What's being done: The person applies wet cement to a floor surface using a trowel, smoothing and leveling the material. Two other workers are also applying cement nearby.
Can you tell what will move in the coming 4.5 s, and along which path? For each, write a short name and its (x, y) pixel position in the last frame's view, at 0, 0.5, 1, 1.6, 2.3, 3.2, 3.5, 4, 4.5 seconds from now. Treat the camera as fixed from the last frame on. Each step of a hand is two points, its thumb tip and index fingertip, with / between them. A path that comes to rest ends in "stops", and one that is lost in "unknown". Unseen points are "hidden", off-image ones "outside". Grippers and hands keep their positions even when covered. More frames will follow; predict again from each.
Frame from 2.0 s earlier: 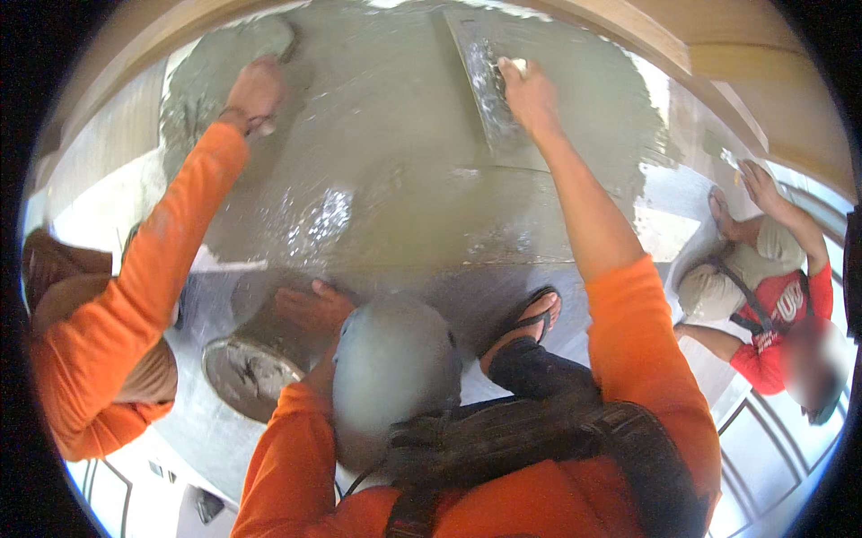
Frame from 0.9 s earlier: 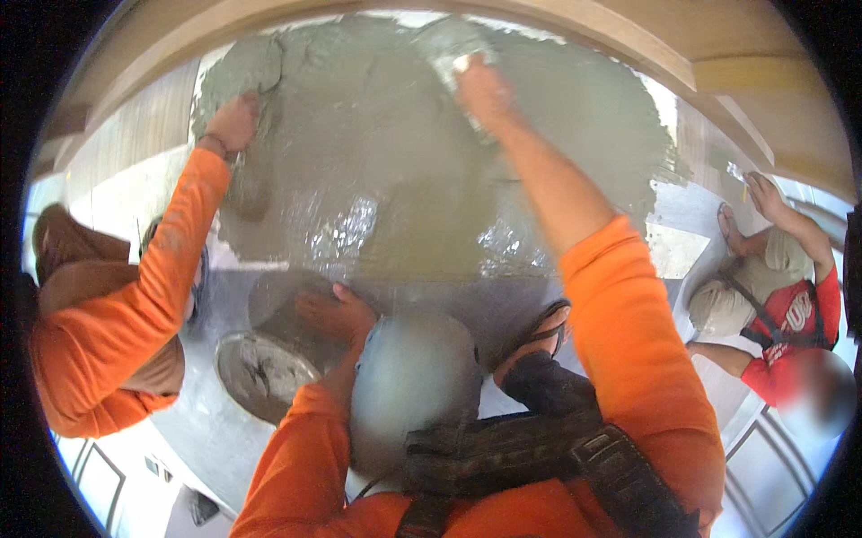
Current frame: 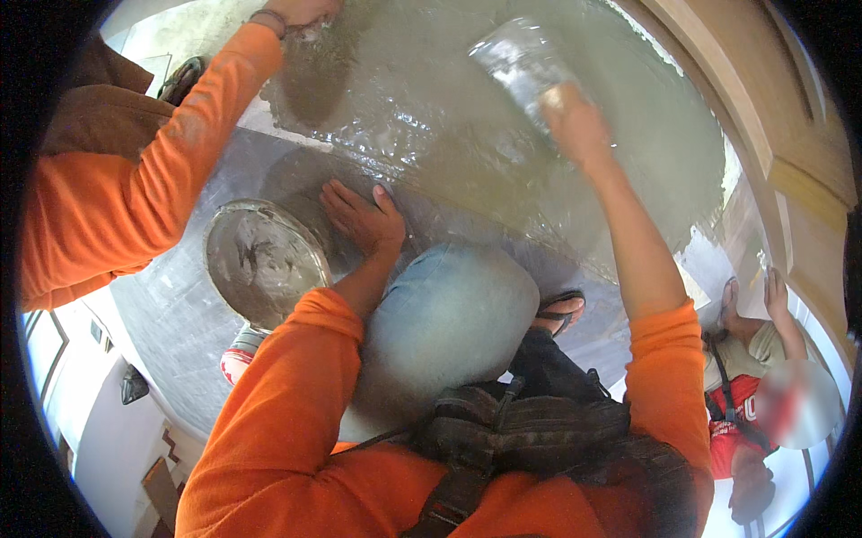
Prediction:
rectangular steel finishing trowel with pale handle: (532, 77) (517, 86) (532, 170) (613, 77) (549, 39) (553, 81) (553, 104) (618, 70) (673, 207)
right hand: (531, 111)/(546, 100) (522, 100)/(537, 86) (533, 192)/(542, 171) (610, 85)/(625, 75) (558, 54)/(577, 45) (574, 101)/(590, 87) (565, 132)/(580, 120) (630, 82)/(642, 85) (692, 211)/(672, 192)

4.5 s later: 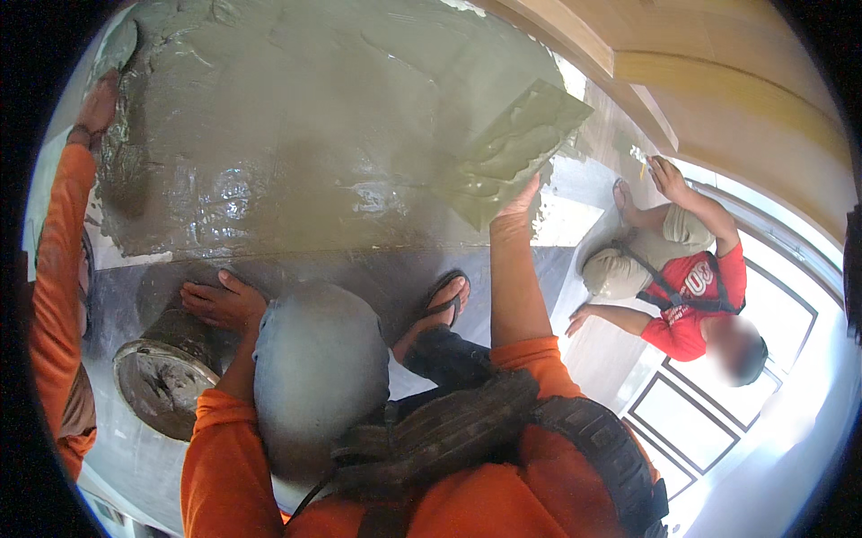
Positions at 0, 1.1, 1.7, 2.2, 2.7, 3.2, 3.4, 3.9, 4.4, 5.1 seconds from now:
rectangular steel finishing trowel with pale handle: (515, 152) (479, 120) (384, 97) (492, 158) (447, 92) (416, 77) (434, 98) (317, 162) (290, 171) (233, 180)
left hand: (222, 270)/(186, 286) (163, 72)/(161, 67) (162, 122)/(159, 117) (179, 79)/(175, 77) (220, 73)/(215, 70) (167, 116)/(156, 104) (188, 235)/(162, 239) (288, 343)/(264, 314) (331, 384)/(309, 363) (330, 396)/(305, 378)
right hand: (537, 148)/(509, 138) (495, 119)/(496, 127) (383, 61)/(380, 77) (522, 161)/(516, 175) (477, 80)/(468, 93) (427, 48)/(428, 62) (443, 76)/(443, 88) (325, 178)/(331, 155) (301, 169)/(303, 145) (236, 178)/(240, 151)

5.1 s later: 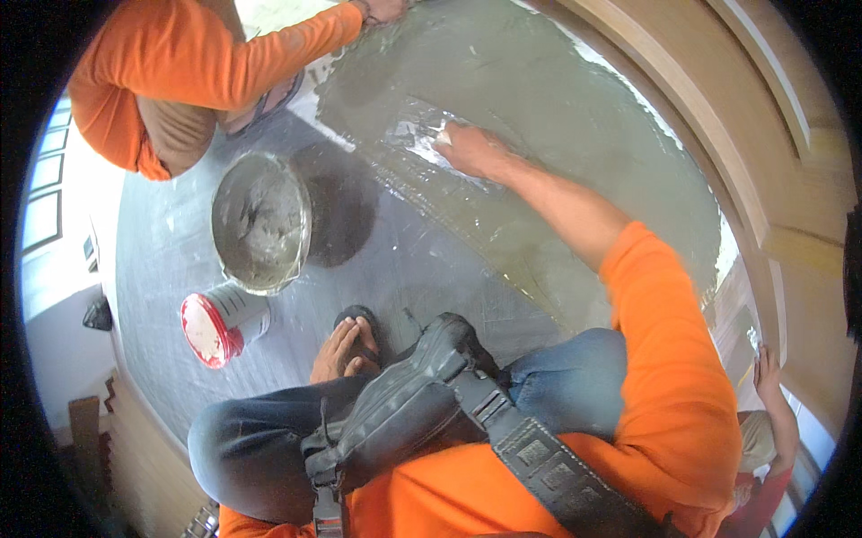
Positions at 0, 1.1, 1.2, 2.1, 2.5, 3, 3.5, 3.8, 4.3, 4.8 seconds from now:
rectangular steel finishing trowel with pale handle: (438, 141) (562, 133) (586, 118) (619, 222) (612, 215) (609, 158) (568, 92) (571, 71) (566, 56) (584, 43)
small putty knife with white handle: (750, 332) (750, 332) (750, 332) (750, 332) (750, 332) (750, 332) (743, 347) (726, 266) (569, 108) (609, 104)
left hand: (362, 358)/(357, 328) (297, 341)/(303, 312) (289, 338)/(297, 309) (601, 274)/(587, 247) (618, 246)/(604, 209) (588, 162)/(582, 149) (550, 113)/(547, 101) (559, 95)/(556, 80) (539, 68)/(543, 56) (561, 50)/(558, 38)
right hand: (443, 140)/(456, 128) (565, 133)/(575, 124) (582, 113)/(593, 107) (649, 208)/(635, 209) (645, 201)/(622, 195) (629, 232)/(622, 221) (748, 375)/(758, 360) (721, 294)/(737, 289) (584, 150)/(597, 149) (613, 128)/(620, 130)

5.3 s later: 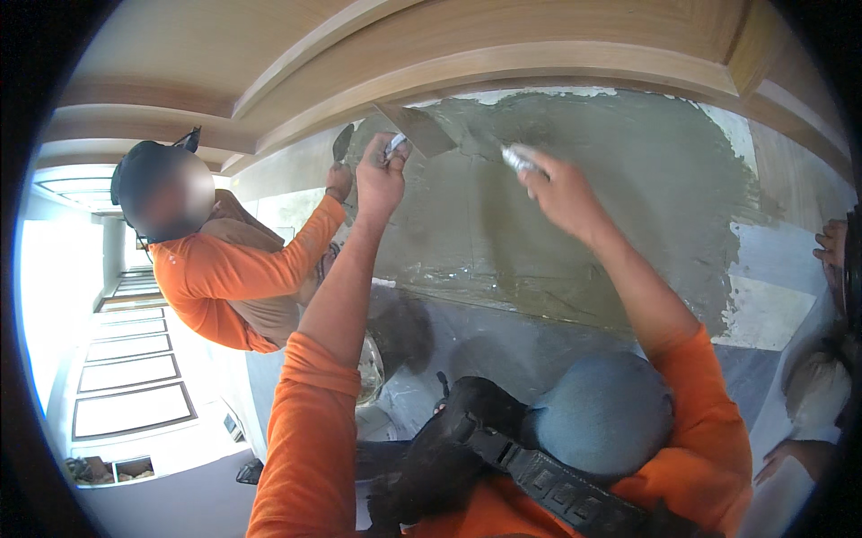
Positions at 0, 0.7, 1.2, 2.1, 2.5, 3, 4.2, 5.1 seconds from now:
rectangular steel finishing trowel with pale handle: (414, 132) (446, 153) (437, 161) (446, 148) (424, 152) (389, 167) (387, 185) (463, 183)
small putty knife with white handle: (504, 152) (488, 123) (466, 166) (513, 142) (511, 169) (521, 160) (635, 219) (749, 310)
left hand: (401, 152)/(399, 142) (420, 178)/(425, 164) (415, 184)/(417, 171) (417, 184)/(419, 166) (409, 178)/(406, 164) (395, 182)/(386, 178) (356, 206)/(355, 198) (428, 211)/(435, 205)
right hand: (520, 173)/(513, 156) (497, 132)/(494, 124) (480, 183)/(476, 164) (513, 156)/(510, 149) (515, 188)/(512, 172) (529, 173)/(530, 151) (654, 243)/(665, 223) (681, 279)/(682, 268)

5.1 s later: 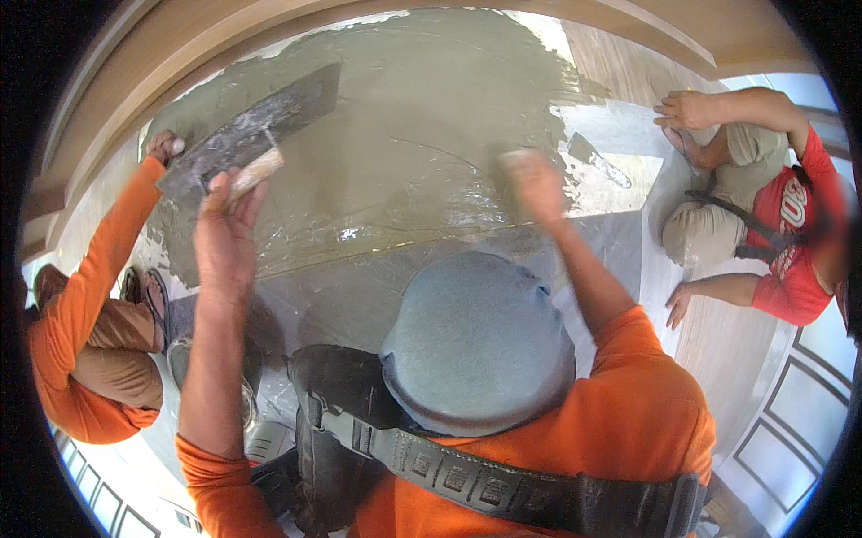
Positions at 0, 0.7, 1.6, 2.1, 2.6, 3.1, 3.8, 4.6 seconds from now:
rectangular steel finishing trowel with pale handle: (252, 137) (540, 148) (529, 172) (440, 132) (457, 165) (423, 118) (377, 172) (316, 119)
left hand: (221, 180)/(230, 173) (322, 316)/(328, 291) (261, 356)/(261, 336) (262, 350)/(262, 330) (265, 354)/(266, 333) (266, 353)/(267, 332) (265, 364)/(264, 342) (246, 441)/(234, 411)
right hand: (513, 169)/(511, 159) (558, 144)/(559, 146) (540, 158)/(550, 161) (431, 115)/(442, 120) (484, 176)/(493, 154) (429, 114)/(434, 96) (393, 166)/(391, 146) (322, 111)/(327, 94)

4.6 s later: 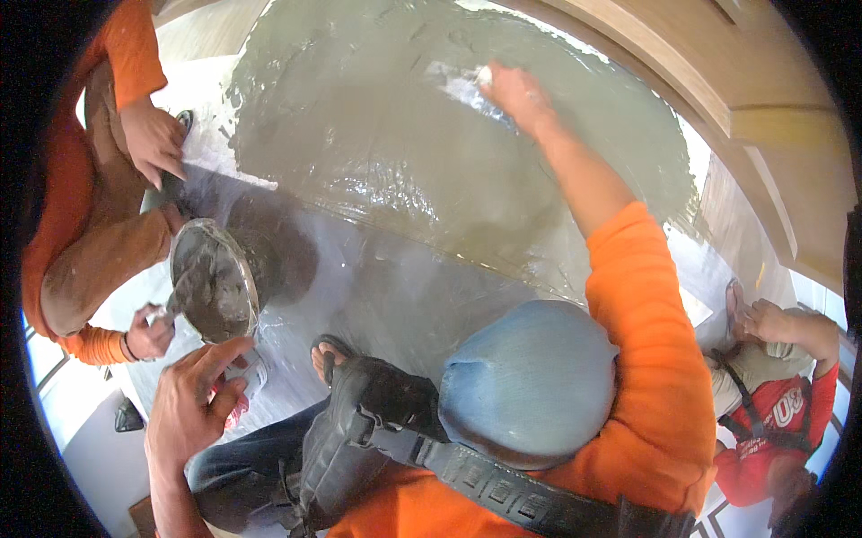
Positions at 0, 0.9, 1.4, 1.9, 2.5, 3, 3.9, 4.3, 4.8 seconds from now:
rectangular steel finishing trowel with pale handle: (471, 90) (453, 45) (440, 116) (218, 230) (228, 273) (215, 273) (534, 18) (547, 43) (553, 44)
left hand: (241, 386)/(242, 346) (196, 407)/(192, 376) (273, 436)/(264, 416) (307, 437)/(290, 433) (282, 462)/(269, 460) (298, 462)/(289, 450) (257, 440)/(253, 419) (255, 435)/(253, 413) (248, 423)/(242, 400)
right hand: (483, 88)/(496, 75) (457, 37)/(459, 43) (443, 91)/(454, 76) (215, 219)/(203, 189) (217, 276)/(217, 265) (210, 277)/(208, 259) (530, 48)/(538, 27) (539, 63)/(541, 51) (552, 71)/(562, 63)

